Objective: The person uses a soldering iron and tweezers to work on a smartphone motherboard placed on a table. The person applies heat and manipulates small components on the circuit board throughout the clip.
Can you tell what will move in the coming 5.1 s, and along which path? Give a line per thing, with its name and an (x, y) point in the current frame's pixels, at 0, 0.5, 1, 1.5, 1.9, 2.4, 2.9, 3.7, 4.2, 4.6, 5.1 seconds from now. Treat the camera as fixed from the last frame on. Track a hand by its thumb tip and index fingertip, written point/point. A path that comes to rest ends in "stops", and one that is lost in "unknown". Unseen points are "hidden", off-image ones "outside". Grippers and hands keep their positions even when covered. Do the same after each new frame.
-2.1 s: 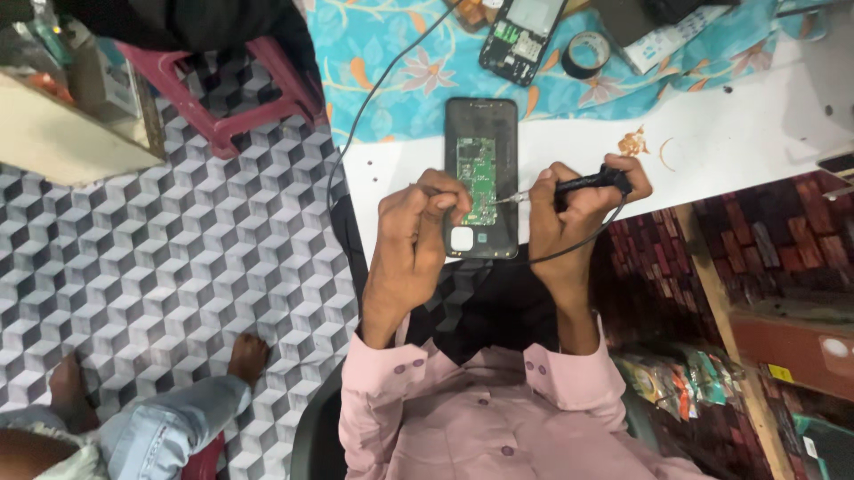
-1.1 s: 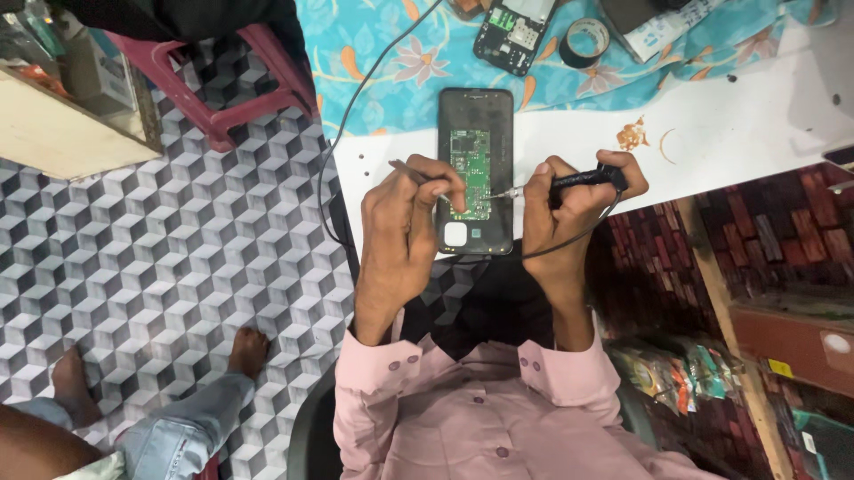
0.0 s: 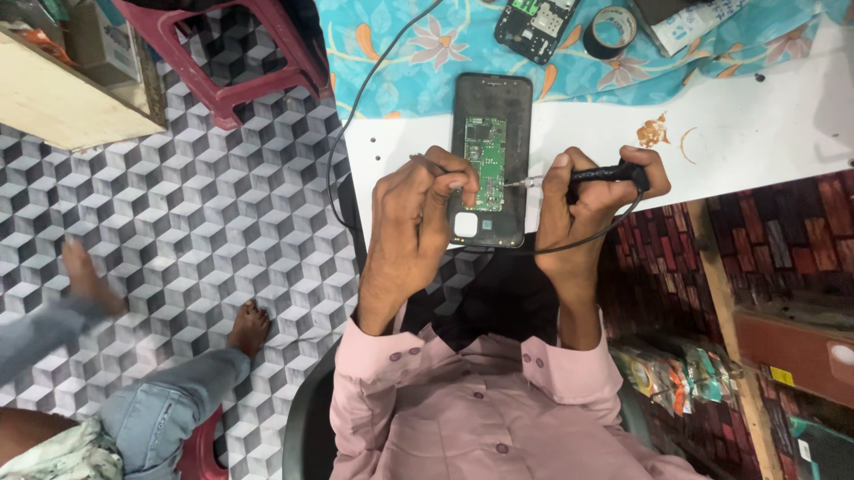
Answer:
black soldering iron: (584, 176) (583, 172) (581, 169) (581, 172) (588, 168) (590, 174) (591, 165) (588, 183) (589, 172) (579, 153) (557, 140)
metal tweezers: (439, 169) (437, 169) (443, 173) (438, 165) (432, 164) (433, 164) (425, 156) (418, 167) (412, 181) (414, 192) (416, 191)
green phone circuit board: (484, 164) (489, 161) (492, 172) (500, 172) (505, 164) (511, 162) (502, 155) (489, 181) (475, 182) (470, 183) (460, 198)
left hand: (453, 170)/(455, 185) (454, 170)/(458, 178) (459, 173)/(463, 183) (455, 161)/(471, 181) (454, 164)/(472, 182) (455, 162)/(473, 174) (450, 154)/(471, 157) (432, 174)/(450, 197) (423, 186)/(442, 192) (428, 193)/(440, 202) (422, 184)/(446, 191)
right hand: (557, 159)/(576, 177) (556, 164)/(546, 184) (556, 163)/(562, 175) (553, 167)/(546, 196) (559, 164)/(557, 195) (564, 166)/(584, 183) (569, 159)/(601, 156) (572, 170)/(603, 165) (575, 151)/(583, 162) (562, 133)/(605, 116) (537, 125)/(581, 85)

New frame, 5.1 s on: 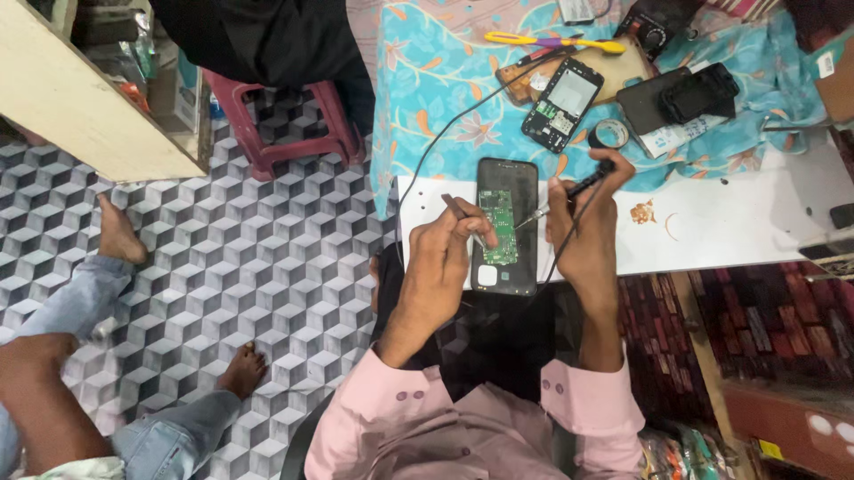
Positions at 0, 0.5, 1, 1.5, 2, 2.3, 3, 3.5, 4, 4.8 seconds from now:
black soldering iron: (570, 193) (581, 224) (578, 228) (578, 226) (584, 222) stops
metal tweezers: (463, 219) (453, 210) (447, 210) (450, 197) (457, 207) (454, 204) (443, 207) (454, 214) (462, 224) (468, 220)
green phone circuit board: (498, 227) (501, 214) (499, 213) (503, 211) (509, 210) (512, 211) (513, 209) (516, 208) (517, 205) (522, 210)
left hand: (470, 212)/(485, 221) (467, 210)/(478, 224) (461, 207)/(479, 212) (458, 193)/(470, 194) (461, 200)/(474, 211) (452, 201)/(469, 209) (454, 207)/(467, 215) (463, 216)/(469, 222) (473, 223)/(484, 221) (472, 225)/(481, 226)
right hand: (554, 181)/(589, 154) (567, 210)/(597, 196) (562, 216)/(566, 232) (563, 211)/(592, 203) (570, 212)/(609, 202) (571, 212)/(583, 218) (568, 215)/(561, 236) (567, 217)/(582, 221) (568, 209)/(557, 233) (568, 208)/(559, 233)

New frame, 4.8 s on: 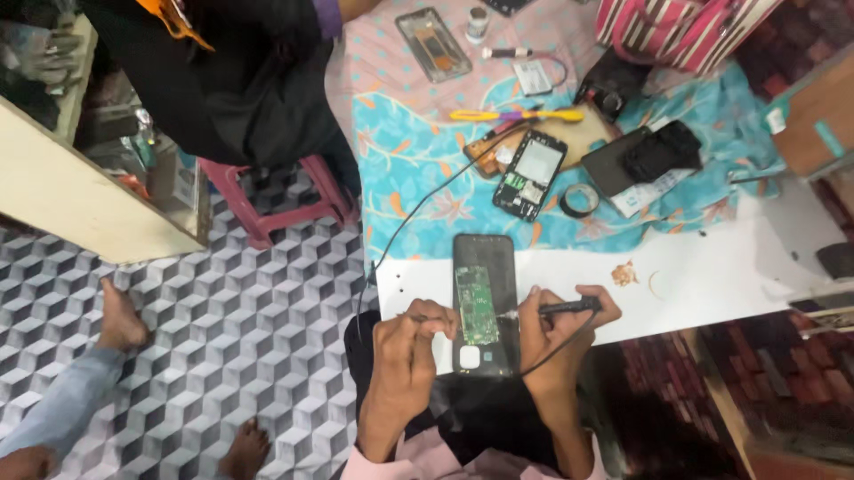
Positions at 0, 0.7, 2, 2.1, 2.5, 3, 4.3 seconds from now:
left hand: (429, 323)/(436, 325) (429, 319)/(417, 332) (426, 325)/(435, 331) (427, 329)/(434, 330) (423, 323)/(420, 324) (423, 325)/(420, 329) (418, 315)/(427, 327)
right hand: (528, 294)/(523, 317) (525, 296)/(522, 321) (539, 299)/(530, 328) (535, 302)/(533, 336) (537, 296)/(542, 314) (530, 293)/(528, 323) (527, 299)/(526, 337)

